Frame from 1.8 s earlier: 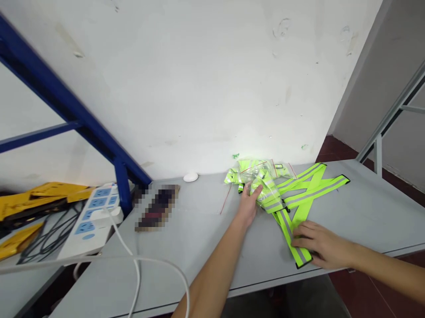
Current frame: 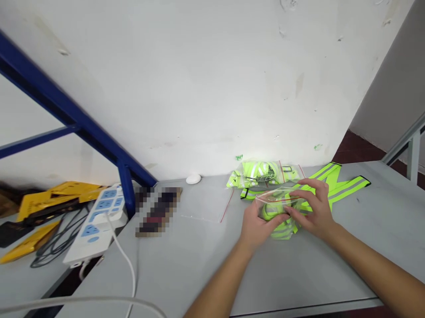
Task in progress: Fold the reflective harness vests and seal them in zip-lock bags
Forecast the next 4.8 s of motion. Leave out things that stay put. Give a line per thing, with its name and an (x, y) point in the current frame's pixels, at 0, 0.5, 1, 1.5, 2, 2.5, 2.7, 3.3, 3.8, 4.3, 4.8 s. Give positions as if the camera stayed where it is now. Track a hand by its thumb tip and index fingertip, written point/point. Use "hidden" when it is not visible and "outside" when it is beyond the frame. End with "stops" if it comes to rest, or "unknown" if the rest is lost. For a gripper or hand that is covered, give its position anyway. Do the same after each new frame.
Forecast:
zip-lock bag with folded neon vest: (279, 213) (278, 215) (278, 218) (276, 219) (275, 203) (282, 202) (280, 215) (279, 214) (276, 211) stops
left hand: (287, 215)/(275, 194) (287, 215)/(278, 200) (282, 206)/(274, 197) (257, 188)/(262, 193) (264, 191)/(269, 188) (279, 200)/(277, 193) (272, 197)/(273, 191) (278, 201)/(274, 191) (277, 208)/(264, 186) (281, 210)/(277, 209) (287, 217)/(273, 207)
right hand: (288, 204)/(291, 195) (286, 213)/(290, 214) (286, 213)/(284, 210) (287, 195)/(284, 195) (280, 202)/(277, 199) (286, 194)/(282, 191) (281, 202)/(278, 203) (288, 197)/(288, 202) (282, 209)/(282, 202) (282, 215)/(289, 198) (288, 216)/(287, 198)

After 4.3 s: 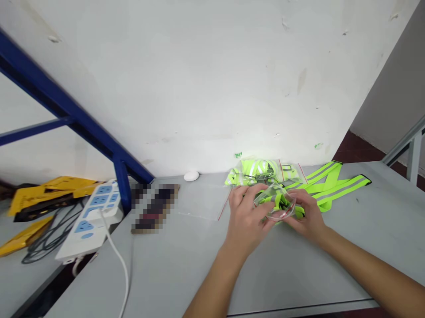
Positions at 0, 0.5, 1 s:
left hand: (280, 209)/(276, 208) (286, 216)/(272, 206) (268, 203)/(261, 209)
right hand: (280, 214)/(288, 196) (286, 215)/(286, 197) (291, 201)/(292, 202)

